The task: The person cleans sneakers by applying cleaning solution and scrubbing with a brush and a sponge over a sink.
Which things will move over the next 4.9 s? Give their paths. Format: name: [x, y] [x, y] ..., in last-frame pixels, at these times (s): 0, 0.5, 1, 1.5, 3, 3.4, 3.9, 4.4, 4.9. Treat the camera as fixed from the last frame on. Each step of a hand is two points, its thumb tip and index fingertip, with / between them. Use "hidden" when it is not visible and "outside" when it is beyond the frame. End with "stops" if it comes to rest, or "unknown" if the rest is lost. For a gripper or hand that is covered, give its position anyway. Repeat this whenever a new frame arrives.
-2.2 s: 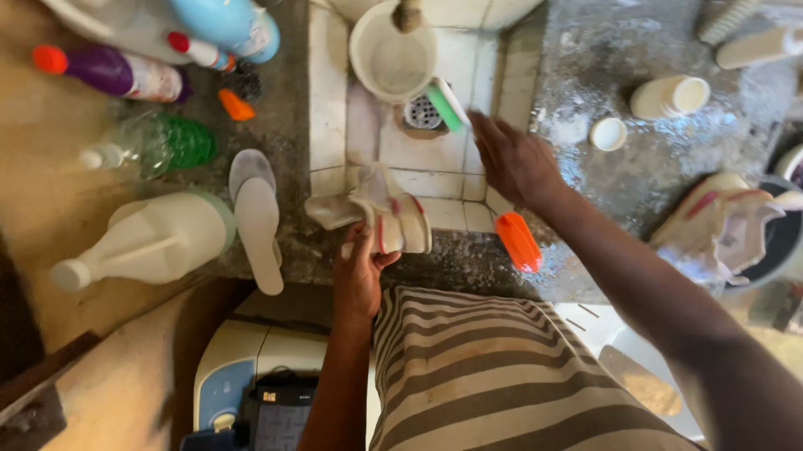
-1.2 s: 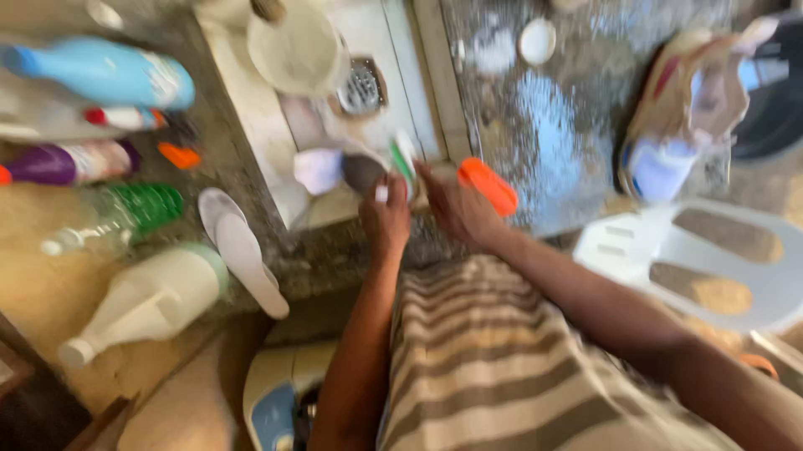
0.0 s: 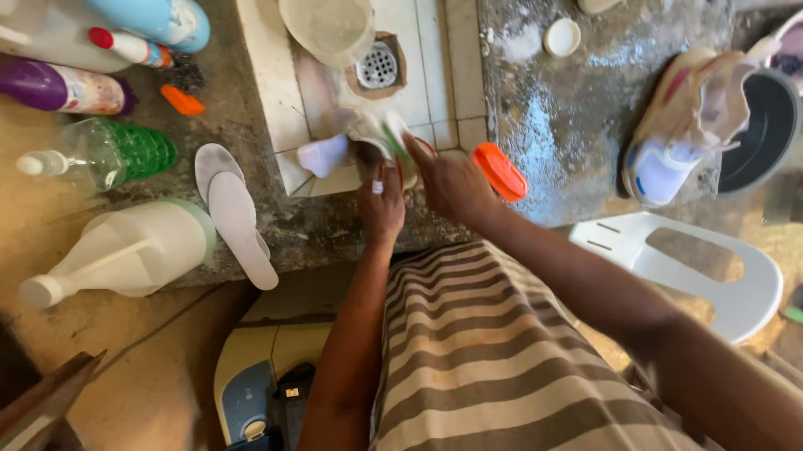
white and lilac sneaker with red trim: [370, 140] [367, 148] [380, 146] [366, 144] [377, 142] [395, 185] [391, 207] [419, 231] [412, 243]
green and white handled brush: [399, 139] [395, 138] [415, 180] [382, 145] [394, 147] [485, 113] [502, 162] [468, 220] [509, 182]
left hand: [396, 165]/[404, 172] [395, 170]/[398, 167] [394, 168]/[399, 168] [394, 170]/[398, 168] [398, 171]/[403, 172] [372, 166]/[381, 180] [394, 174]/[394, 197] [431, 200]/[420, 220] [398, 221]/[401, 225]
right hand: [437, 180]/[423, 133] [436, 191]/[416, 143] [449, 211]/[428, 162] [432, 191]/[413, 144] [439, 185]/[420, 140] [500, 149]/[485, 142] [512, 171]/[502, 197] [476, 214]/[476, 221] [515, 176]/[510, 201]

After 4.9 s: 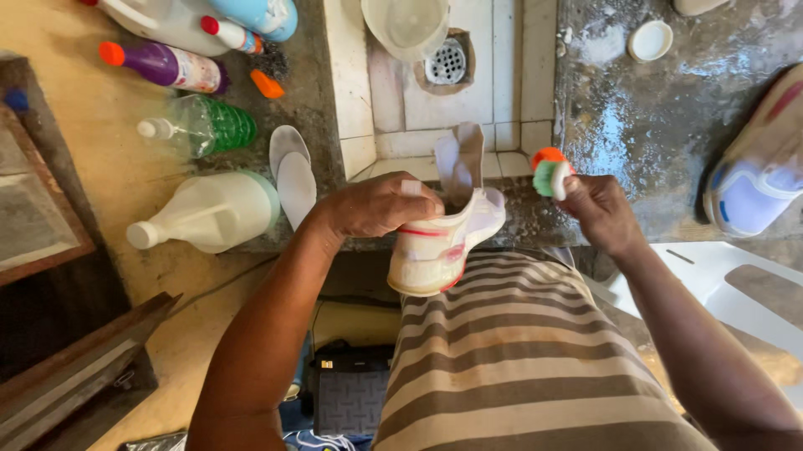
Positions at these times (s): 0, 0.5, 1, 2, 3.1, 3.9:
white and lilac sneaker with red trim: [445, 234] [452, 231] [455, 220] [467, 206] [471, 206] [465, 202]
green and white handled brush: [555, 180] [612, 170] [634, 182] stops
left hand: [433, 210]/[437, 216] [427, 200]/[434, 213] [427, 193]/[432, 210] [463, 174]/[466, 190] [446, 176]/[452, 188] [451, 166]/[459, 178]
right hand: [567, 175]/[560, 201] [635, 177]/[646, 187] [640, 114]/[658, 59] [507, 230]/[456, 214] [640, 102]/[628, 54] [520, 203]/[483, 174]

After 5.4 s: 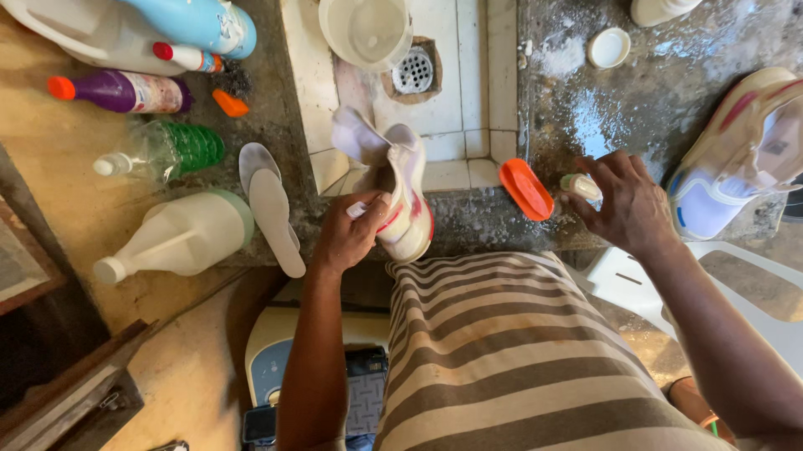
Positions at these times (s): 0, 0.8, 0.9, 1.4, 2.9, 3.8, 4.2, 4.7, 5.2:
white and lilac sneaker with red trim: [399, 190] [390, 182] [392, 181] [389, 179] [394, 155] [394, 141] [392, 144] [386, 203] [389, 244]
green and white handled brush: [585, 189] [585, 189] [585, 189] [554, 129] [426, 180] [429, 175] [422, 170] [490, 163] [470, 234]
left hand: [387, 199]/[387, 214] [377, 204]/[384, 190] [378, 206]/[385, 191] [396, 221]/[386, 198] [434, 190]/[426, 169] [428, 187]/[423, 167] [430, 189]/[426, 176] [366, 218]/[375, 224] [368, 232]/[368, 242]
right hand: [569, 195]/[579, 161] [540, 202]/[566, 173] [585, 197]/[596, 170] [568, 156]/[570, 124] [456, 205]/[438, 161] [456, 209]/[438, 165] [452, 207]/[435, 159] [511, 179]/[505, 169] [487, 221]/[497, 214]

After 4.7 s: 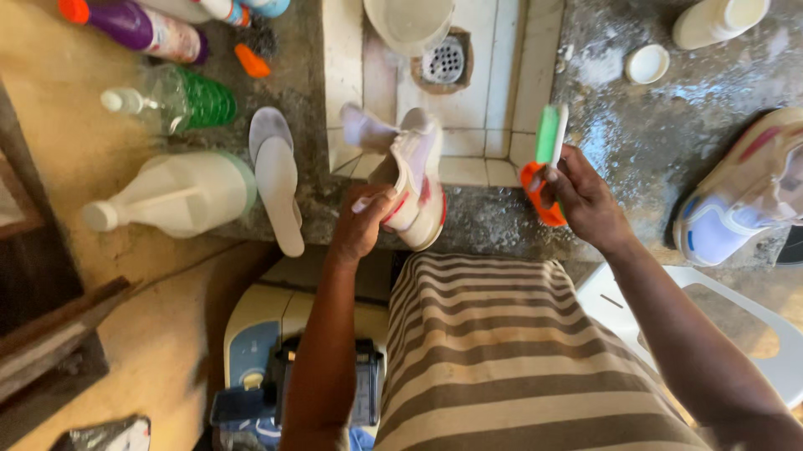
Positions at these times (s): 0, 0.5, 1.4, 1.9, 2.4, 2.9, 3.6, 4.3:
white and lilac sneaker with red trim: [413, 178] [414, 222] [408, 235] [396, 245] [384, 247] [382, 228] [393, 187] [402, 172]
green and white handled brush: [551, 143] [505, 241] [465, 263] [424, 287] [400, 269] [408, 256] [552, 160] outside
left hand: [390, 191]/[397, 199] [394, 204]/[389, 217] [388, 201]/[395, 209] [377, 207]/[383, 218] [353, 214]/[356, 222] [329, 213]/[335, 215] [371, 233]/[368, 233] [391, 219]/[388, 213]
right hand: [549, 169]/[541, 159] [519, 209]/[523, 205] [459, 211]/[487, 202] [426, 244]/[453, 231] [423, 234]/[442, 232] [431, 222]/[465, 223] [521, 181]/[518, 184] outside

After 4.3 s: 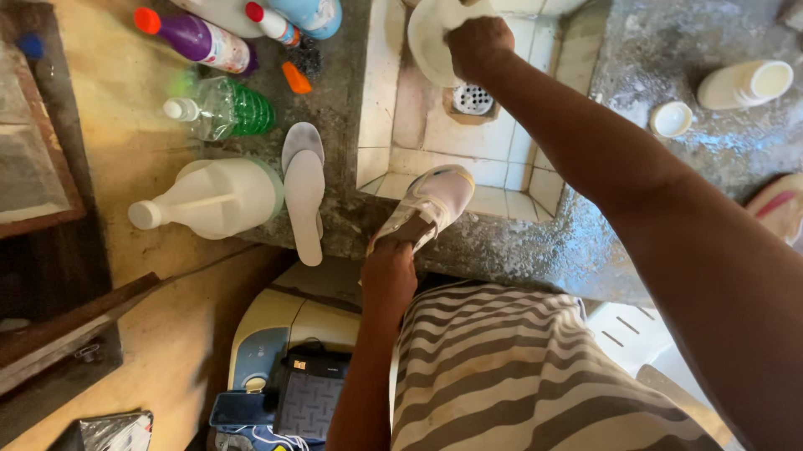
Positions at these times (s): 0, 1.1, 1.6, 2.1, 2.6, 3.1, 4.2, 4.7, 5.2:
white and lilac sneaker with red trim: [424, 210] [439, 210] [436, 209] [429, 200] [432, 200] [409, 197] [409, 189] [424, 183] [392, 216]
green and white handled brush: [459, 18] [430, 202] [423, 218] [448, 77] [415, 174] [474, 126] [418, 180] [420, 194] [501, 181]
left hand: [410, 253]/[408, 247] [435, 262]/[433, 227] [429, 257]/[434, 228] [428, 251]/[427, 217] [426, 245]/[425, 209] [408, 251]/[397, 242] [350, 199]/[399, 173] [345, 201]/[408, 185] [305, 235]/[378, 201]
right hand: [464, 51]/[445, 32] [477, 218]/[435, 201] [484, 210]/[437, 202] [487, 105]/[456, 78] [468, 175]/[435, 154] [503, 153]/[475, 123] [461, 195]/[419, 182] [456, 222]/[439, 192] [514, 224]/[511, 182]

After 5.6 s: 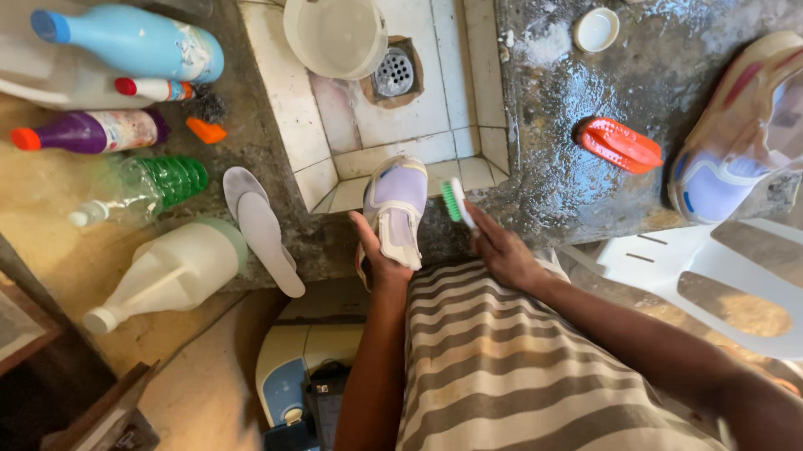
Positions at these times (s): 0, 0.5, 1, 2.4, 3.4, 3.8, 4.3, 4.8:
white and lilac sneaker with red trim: [395, 215] [408, 227] [394, 236] [397, 241] [412, 232] [410, 232] [420, 229] [422, 220]
green and white handled brush: [459, 205] [438, 166] [465, 175] [530, 165] [448, 194] [451, 184] [479, 168] [481, 204]
left hand: [353, 216]/[388, 192] [410, 222]/[423, 213] [449, 245]/[426, 211] [409, 266]/[398, 232] [435, 211]/[452, 214] [432, 209]/[450, 208] [416, 194]/[442, 191] [389, 187]/[438, 184]
right hand: [473, 230]/[465, 194] [450, 191]/[433, 161] [483, 209]/[464, 170] [543, 200]/[540, 163] [482, 217]/[464, 187] [478, 212]/[460, 178] [491, 202]/[485, 165] [496, 239]/[491, 200]

